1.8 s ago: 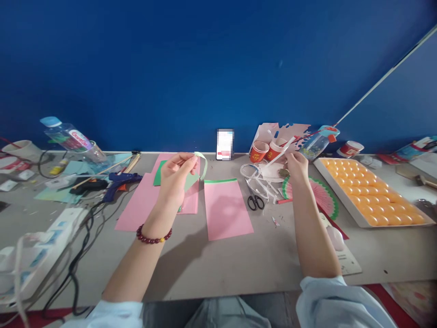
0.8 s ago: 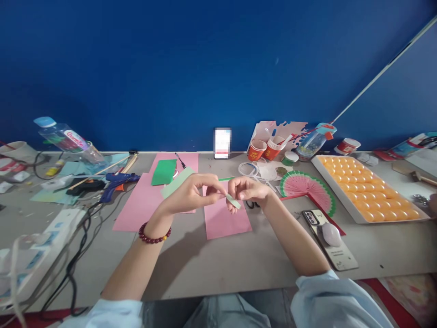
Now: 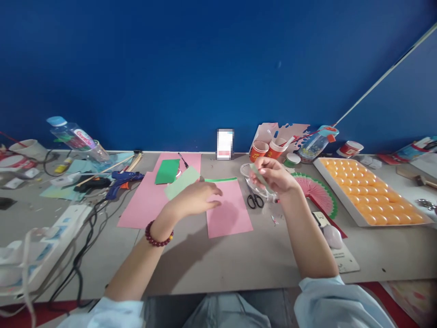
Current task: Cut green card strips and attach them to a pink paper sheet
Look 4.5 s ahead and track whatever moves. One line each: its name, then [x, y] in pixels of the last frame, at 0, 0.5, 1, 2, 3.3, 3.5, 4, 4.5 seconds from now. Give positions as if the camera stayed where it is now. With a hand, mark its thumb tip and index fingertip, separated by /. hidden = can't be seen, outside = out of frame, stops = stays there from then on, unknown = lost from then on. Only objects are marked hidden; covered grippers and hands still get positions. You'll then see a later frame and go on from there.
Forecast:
light green card strip: [262, 179] [257, 186] [221, 212] [214, 218] stops
pink paper sheet with green edge: [227, 207] [227, 198] [224, 194] stops
left hand: [221, 202]/[222, 199] [214, 209]/[220, 199] [218, 203]/[218, 199] [205, 216]/[210, 218] stops
right hand: [258, 172]/[258, 172] [250, 178]/[247, 175] [226, 213]/[221, 213] [218, 217]/[214, 220] stops

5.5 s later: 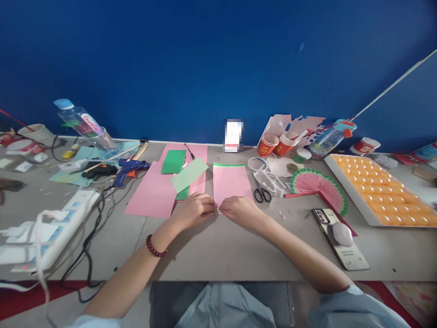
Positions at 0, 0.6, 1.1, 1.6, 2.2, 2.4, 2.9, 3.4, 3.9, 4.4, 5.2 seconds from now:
light green card strip: [219, 211] [220, 211] [219, 211] [220, 211] [221, 211] [221, 211] [222, 211] [223, 210] [225, 210] stops
left hand: [215, 211]/[216, 213] [214, 213]/[215, 214] [213, 213]/[215, 216] [212, 213]/[216, 215] [213, 213]/[217, 215] [214, 213]/[217, 213] [217, 213]/[219, 211] [218, 211]/[220, 209] [219, 212]/[221, 210] [218, 213]/[221, 214] [221, 214]/[224, 209]
right hand: [224, 210]/[223, 214] [224, 209]/[223, 214] [224, 210]/[222, 213] [225, 212]/[223, 214] [226, 212]/[226, 214] [226, 213]/[225, 214] [227, 212]/[226, 214] [229, 208]/[224, 208] [232, 208]/[227, 207] stops

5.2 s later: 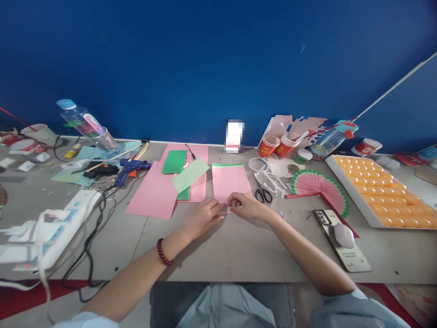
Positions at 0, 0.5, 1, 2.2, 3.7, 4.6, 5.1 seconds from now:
left hand: [222, 215]/[225, 209] [222, 211]/[223, 209] [224, 213]/[224, 212] [229, 228]/[229, 213] [231, 233]/[234, 215] stops
right hand: [235, 209]/[230, 208] [235, 208]/[231, 206] [236, 209]/[231, 206] [235, 209]/[232, 205] [239, 207]/[234, 205] [241, 208]/[240, 205] [244, 208]/[244, 207]

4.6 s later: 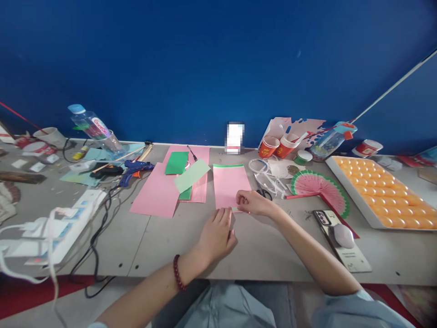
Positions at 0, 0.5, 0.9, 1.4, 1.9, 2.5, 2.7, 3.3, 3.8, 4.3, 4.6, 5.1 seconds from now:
left hand: [231, 231]/[234, 212] [231, 230]/[234, 212] [232, 231]/[235, 211] [232, 231]/[236, 211] [236, 230]/[239, 211] [237, 232]/[239, 213] [242, 232]/[239, 211] [244, 232]/[241, 209] [245, 232]/[243, 209] [245, 233]/[246, 211] stops
right hand: [241, 208]/[240, 205] [244, 208]/[244, 207] [247, 208]/[247, 208] [247, 209]/[248, 208] [248, 209]/[249, 207] [249, 207]/[250, 207] [249, 207]/[250, 207] [249, 207]/[251, 207] [250, 207]/[251, 207] [253, 207]/[253, 207] [253, 207]/[253, 207] [259, 204]/[258, 204]

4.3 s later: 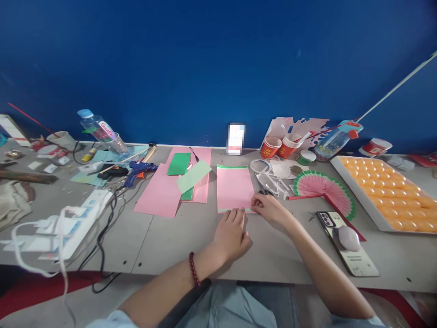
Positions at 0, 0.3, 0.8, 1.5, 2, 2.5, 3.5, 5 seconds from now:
left hand: [246, 233]/[247, 211] [247, 233]/[248, 212] [247, 232]/[249, 211] [247, 233]/[248, 211] [241, 249]/[238, 254] [237, 241]/[236, 217] [231, 238]/[231, 216] [234, 240]/[233, 215]
right hand: [254, 208]/[254, 208] [254, 207]/[254, 208] [261, 205]/[260, 205] [262, 219]/[256, 209] [262, 220]/[256, 209] [260, 222]/[254, 204] [244, 223]/[236, 208] [248, 222]/[237, 209]

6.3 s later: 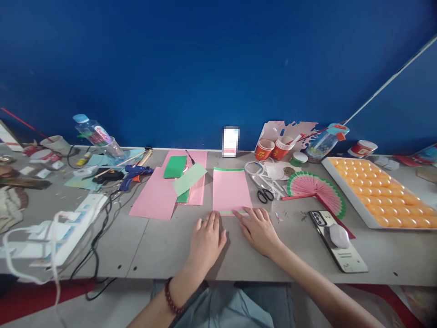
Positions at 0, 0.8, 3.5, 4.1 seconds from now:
dark green card: [175, 167] [176, 164] [223, 182] [224, 188]
black-handled scissors: [264, 193] [264, 193] [250, 190] [248, 191]
left hand: [223, 230]/[221, 214] [178, 168]/[166, 162] [211, 158]/[216, 156] [232, 196]/[231, 190]
right hand: [243, 223]/[233, 210] [242, 222]/[238, 207] [242, 191]/[247, 189] [238, 193]/[245, 192]

